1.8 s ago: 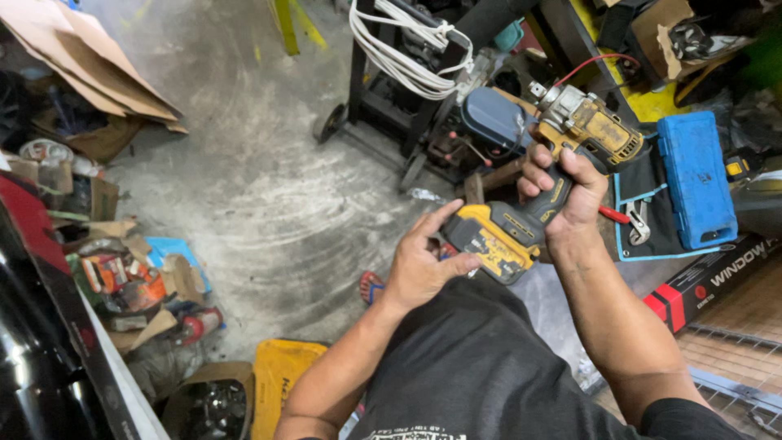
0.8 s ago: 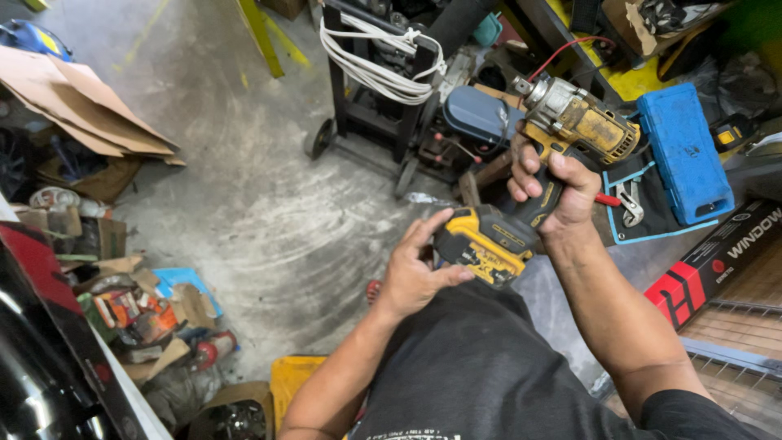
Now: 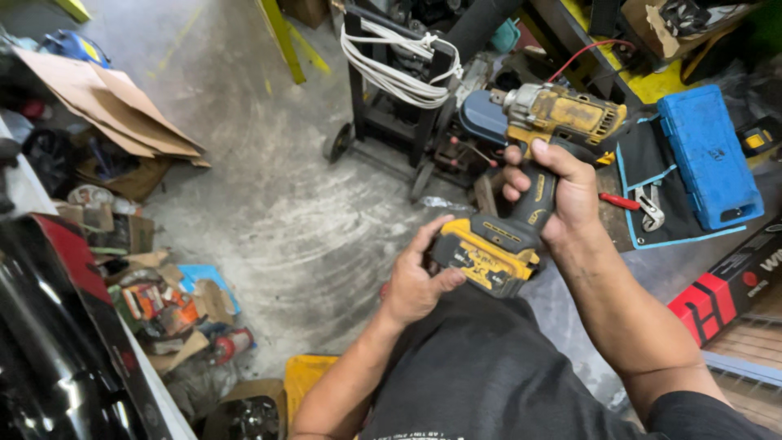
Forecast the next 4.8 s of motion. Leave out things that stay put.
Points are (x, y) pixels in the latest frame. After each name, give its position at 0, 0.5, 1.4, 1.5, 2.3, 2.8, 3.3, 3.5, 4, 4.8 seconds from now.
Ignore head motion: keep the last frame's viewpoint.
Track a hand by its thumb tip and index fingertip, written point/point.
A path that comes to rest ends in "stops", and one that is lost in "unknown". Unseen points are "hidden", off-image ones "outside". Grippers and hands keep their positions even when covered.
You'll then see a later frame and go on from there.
yellow and black impact wrench: (552, 137) (568, 122) (624, 113) (617, 128) (651, 98) (732, 93) outside outside outside (770, 77)
worn black and yellow battery pack: (480, 262) (495, 254) (557, 260) (524, 267) (504, 296) (515, 299) (506, 291) (497, 291) (494, 282) (528, 266)
left hand: (466, 276)/(450, 217) (476, 268)/(465, 210) (539, 278)/(526, 223) (514, 294)/(494, 239) (495, 331)/(478, 258) (508, 333)/(492, 260) (495, 322)/(490, 249) (484, 317)/(479, 247) (485, 313)/(478, 244) (523, 298)/(518, 227)
right hand: (542, 143)/(520, 142) (552, 132)/(533, 137) (630, 130)/(573, 127) (620, 142)/(578, 162) (698, 67)/(649, 58) (749, 81)/(745, 67) outside outside outside outside

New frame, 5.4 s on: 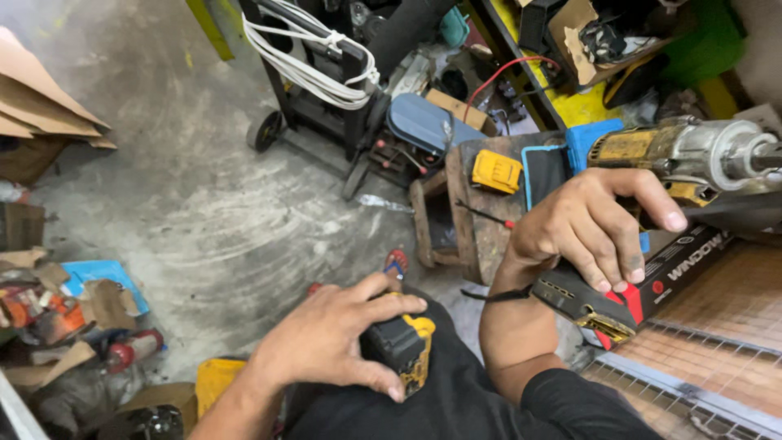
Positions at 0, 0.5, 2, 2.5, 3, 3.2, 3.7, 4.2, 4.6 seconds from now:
yellow and black impact wrench: (660, 183) (659, 183) (606, 245) (628, 246) (616, 273) (609, 272) (614, 233) (596, 233) (575, 222)
worn black and yellow battery pack: (398, 350) (393, 352) (398, 312) (409, 348) (399, 335) (403, 335) (403, 293) (388, 290) (385, 280)
left hand: (395, 401)/(417, 305) (388, 393)/(409, 306) (381, 348)/(373, 255) (400, 383)/(395, 302) (388, 369)/(387, 288) (390, 367)/(389, 285) (387, 333)/(368, 245) (380, 320)/(368, 228) (367, 294)/(368, 206)
right hand: (655, 236)/(687, 226) (657, 235)/(681, 226) (617, 285)/(539, 236) (639, 287)/(600, 259) (620, 321)/(566, 299) (611, 328)/(559, 304) (614, 285)/(544, 239) (571, 273)/(530, 212) (546, 240)/(508, 198)

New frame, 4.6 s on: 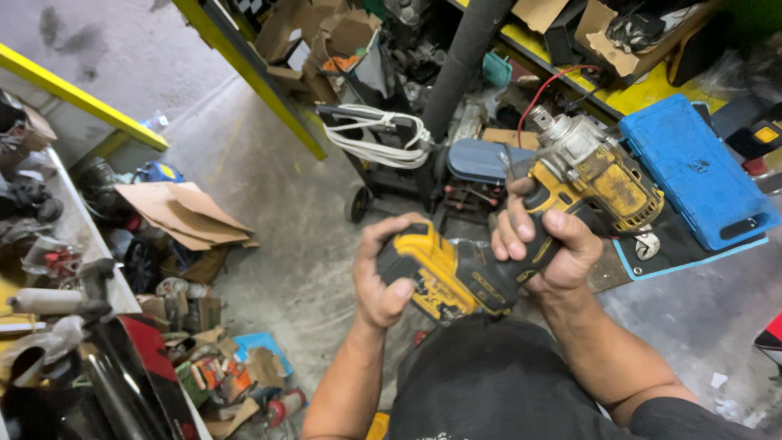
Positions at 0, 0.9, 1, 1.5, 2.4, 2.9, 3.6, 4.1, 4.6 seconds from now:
yellow and black impact wrench: (580, 196) (596, 188) (602, 187) (599, 192) (594, 199) (582, 200) (495, 235) (501, 234) (673, 248)
worn black and yellow battery pack: (428, 276) (476, 291) (477, 294) (464, 303) (459, 304) (473, 311) (462, 322) (468, 328) (540, 303)
left hand: (412, 286)/(407, 224) (461, 300)/(451, 224) (464, 305)/(455, 231) (464, 331)/(444, 250) (474, 359)/(424, 247) (471, 364)/(433, 261) (410, 330)/(406, 289) (411, 329)/(413, 298) (505, 290)/(513, 258)
right hand: (557, 216)/(517, 191) (602, 203)/(547, 189) (605, 204)/(549, 190) (581, 237)/(552, 222) (593, 242)/(562, 233) (598, 229)/(559, 224) (511, 241)/(486, 249) (520, 247)/(495, 254) (665, 263)/(622, 243)

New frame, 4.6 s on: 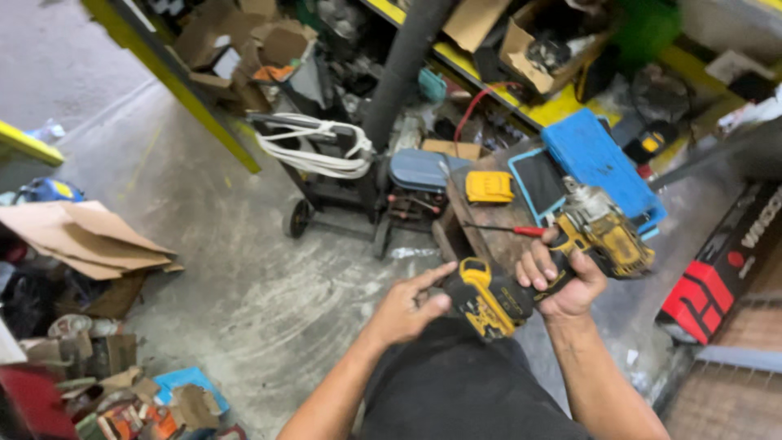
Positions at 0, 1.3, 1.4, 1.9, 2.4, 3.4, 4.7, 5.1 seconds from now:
yellow and black impact wrench: (590, 242) (556, 248) (567, 240) (565, 210) (558, 191) stops
worn black and yellow battery pack: (483, 302) hidden hidden hidden hidden (523, 215) stops
clean yellow battery pack: (489, 187) (489, 187) (489, 187) (489, 187) (502, 177) stops
small dark metal socket: hidden (472, 223) (477, 207) hidden hidden hidden (191, 283) (155, 225)
left hand: (450, 292)/(455, 261) (477, 233)/(477, 219) (483, 212)/(485, 200) (486, 188)/(488, 163) (500, 188)/(485, 162) (456, 260)/(452, 253) (184, 290)/(183, 280) (142, 227)/(142, 235)
right hand: (585, 255)/(549, 240) (510, 264)/(513, 245) (517, 260)/(522, 240) (511, 238)/(521, 222) (515, 230)/(539, 218) (463, 282)/(451, 277) (219, 286)/(208, 274) (175, 238)/(163, 234)

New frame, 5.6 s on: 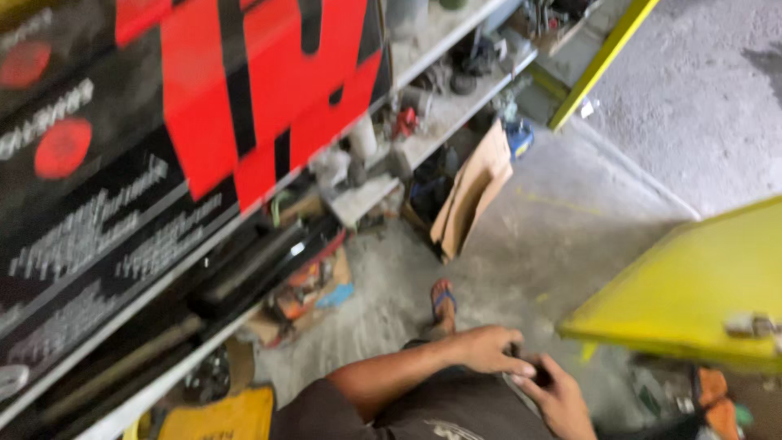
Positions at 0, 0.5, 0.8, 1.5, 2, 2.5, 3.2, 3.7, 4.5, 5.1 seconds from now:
dark green impact wrench: (385, 165) (385, 165) (387, 170) (433, 160) (615, 187) (643, 420) outside outside outside hidden
small dark metal socket: (530, 365) (586, 261) hidden hidden hidden hidden outside outside hidden hidden
left hand: (527, 372)/(515, 354) (431, 188)/(412, 176) (389, 168)/(382, 157) (452, 155)/(440, 147) (574, 196)/(585, 177) (546, 340)/(567, 348) outside outside outside outside
right hand: (519, 382)/(524, 367) (590, 263)/(574, 250) (572, 201)/(565, 200) (541, 175)/(538, 181) (601, 186)/(592, 185) (650, 415)/(678, 397) outside outside outside unknown

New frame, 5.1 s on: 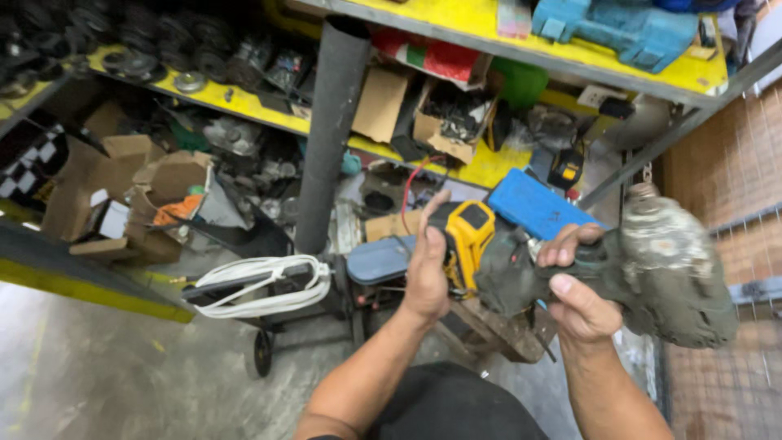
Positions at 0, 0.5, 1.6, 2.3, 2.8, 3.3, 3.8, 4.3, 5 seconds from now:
clean yellow battery pack: (464, 244) (550, 232) (660, 230) (499, 136) (624, 251) (646, 275) (584, 270) (414, 255) (461, 270)
dark green impact wrench: (623, 279) (745, 287) outside outside outside outside outside (640, 361) outside
left hand: (428, 229)/(447, 195) (540, 221)/(522, 163) (649, 234)/(617, 135) (396, 110)/(448, 58) (582, 238)/(580, 151) (644, 275)/(618, 176) (583, 271)/(555, 169) (398, 230)/(419, 230) (459, 262)/(435, 250)
right hand: (561, 285)/(580, 243) (695, 287)/(734, 241) (781, 327)/outside (710, 365)/(768, 321) (755, 369)/outside outside (750, 358)/outside (590, 361)/(597, 334) outside/(673, 431)

